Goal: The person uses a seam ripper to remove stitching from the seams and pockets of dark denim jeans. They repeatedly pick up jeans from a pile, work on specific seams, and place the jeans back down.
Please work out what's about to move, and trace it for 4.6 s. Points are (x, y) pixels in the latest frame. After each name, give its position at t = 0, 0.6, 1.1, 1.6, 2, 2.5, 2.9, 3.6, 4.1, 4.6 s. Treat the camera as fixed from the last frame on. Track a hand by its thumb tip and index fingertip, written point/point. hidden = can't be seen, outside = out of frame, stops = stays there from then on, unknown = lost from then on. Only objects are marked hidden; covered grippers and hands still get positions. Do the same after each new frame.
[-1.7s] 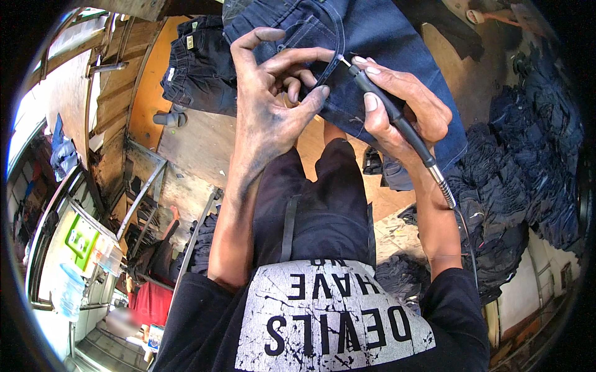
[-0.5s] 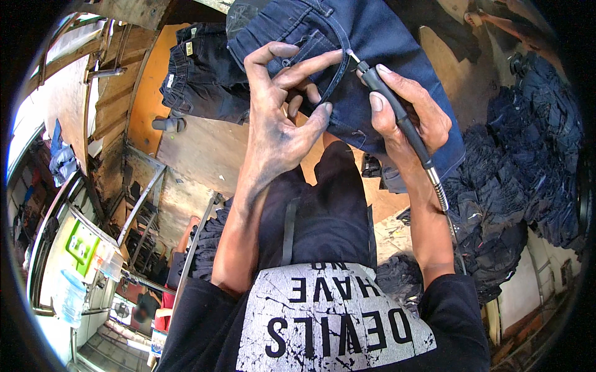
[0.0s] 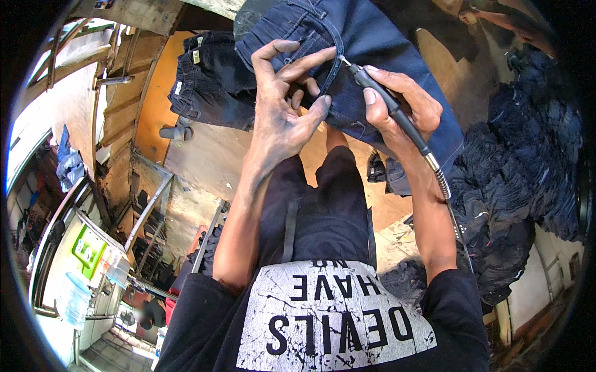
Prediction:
black corded pen-shaped rotary tool: (396, 113) (425, 146) (428, 168) (419, 168) (421, 165) (424, 162) (424, 163) (418, 166) (421, 164) (426, 160)
dark blue denim shorts: (359, 65) (308, 35) (323, 65) (334, 78) (333, 77) (332, 76) (326, 69) stops
left hand: (329, 101)/(295, 52) (343, 87)/(293, 74) (375, 124)/(341, 95) (372, 127)/(340, 96) (371, 128)/(339, 97) (369, 128)/(340, 100) (352, 119)/(344, 116) (353, 115)/(342, 111) stops
right hand: (370, 90)/(374, 71) (405, 111)/(411, 95) (407, 141)/(409, 129) (397, 147)/(398, 135) (400, 142)/(403, 128) (408, 138)/(411, 123) (410, 139)/(410, 126) (399, 148)/(399, 134) (403, 144)/(404, 130) (407, 139)/(409, 123)

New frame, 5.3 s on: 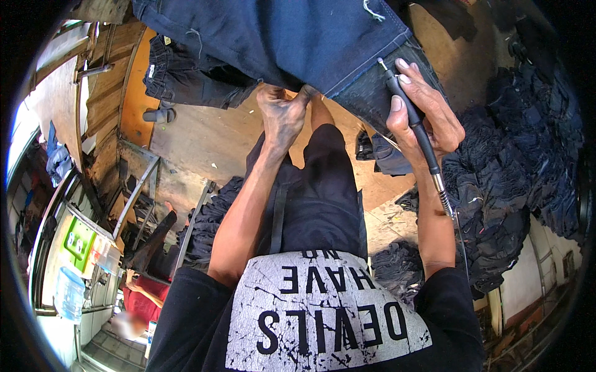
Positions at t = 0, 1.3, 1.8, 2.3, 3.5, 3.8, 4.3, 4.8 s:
black corded pen-shaped rotary tool: (415, 126) (409, 132) (399, 143) (475, 146) (433, 235) (334, 190) (379, 228) (409, 221)
dark blue denim shorts: (284, 39) (287, 42) (286, 41) outside (411, 175) (242, 112) (200, 48) (200, 48)
dark blue denim shorts with cream label: (393, 158) (393, 158) (393, 158) (393, 158) (393, 158) (393, 158) (393, 158) (422, 144)
left hand: (316, 84)/(308, 79) (320, 85)/(311, 80) (319, 84)/(310, 81) (219, 52)/(176, 39) (378, 166)/(387, 151) (190, 118)/(187, 102) (266, 140)/(271, 124) (393, 152)/(385, 125)
right hand: (396, 96)/(399, 76) (389, 106)/(388, 86) (372, 118)/(372, 99) (477, 86)/(467, 64) (445, 210)/(450, 206) (323, 171)/(326, 162) (387, 209)/(389, 203) (413, 207)/(415, 204)

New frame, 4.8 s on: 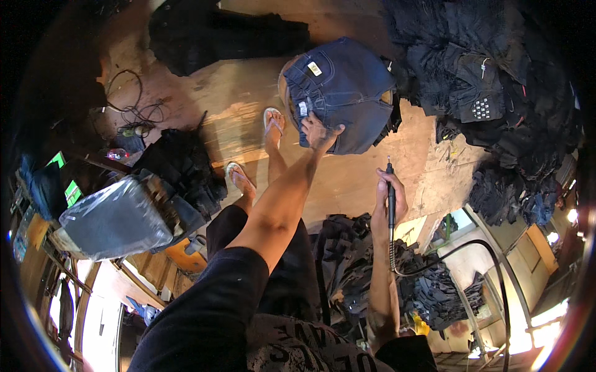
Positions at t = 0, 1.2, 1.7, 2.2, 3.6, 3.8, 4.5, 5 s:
black corded pen-shaped rotary tool: (391, 203) (96, 235) (119, 235) (94, 249) (92, 259) (91, 258) (89, 256) (88, 253)
dark blue denim shorts with cream label: (343, 95) (100, 298) (79, 275) (70, 279) (66, 278) (64, 276) (60, 279) (57, 279)
left hand: (341, 129)/(308, 115) (112, 254)/(109, 244) (101, 236)/(79, 229) (89, 238)/(71, 224) (89, 241)/(66, 232) (90, 240)/(68, 231) (89, 244)/(67, 234) (88, 244)/(68, 235)
right hand: (380, 183)/(383, 175) (72, 228)/(60, 217) (107, 233)/(90, 217) (86, 245)/(83, 231) (87, 249)/(78, 243) (87, 249)/(78, 243) (86, 246)/(75, 241) (84, 242)/(74, 236)

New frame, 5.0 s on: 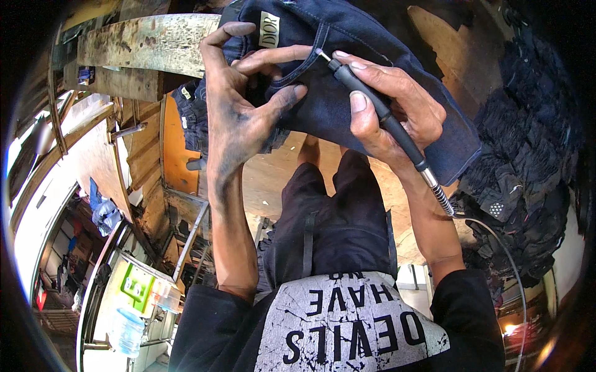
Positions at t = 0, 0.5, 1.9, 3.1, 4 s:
black corded pen-shaped rotary tool: (386, 121) (389, 116) (463, 156) (448, 173) (450, 160)
dark blue denim shorts with cream label: (363, 79) (360, 80) (280, 70) (347, 99) (347, 96)
left hand: (304, 88)/(250, 31) (309, 96)/(276, 36) (413, 80)/(412, 56) (410, 35)/(406, 24) (409, 34)/(407, 24)
right hand: (358, 92)/(354, 65) (358, 87)/(358, 60) (452, 133)/(451, 110) (426, 156)/(419, 145) (426, 140)/(423, 127)

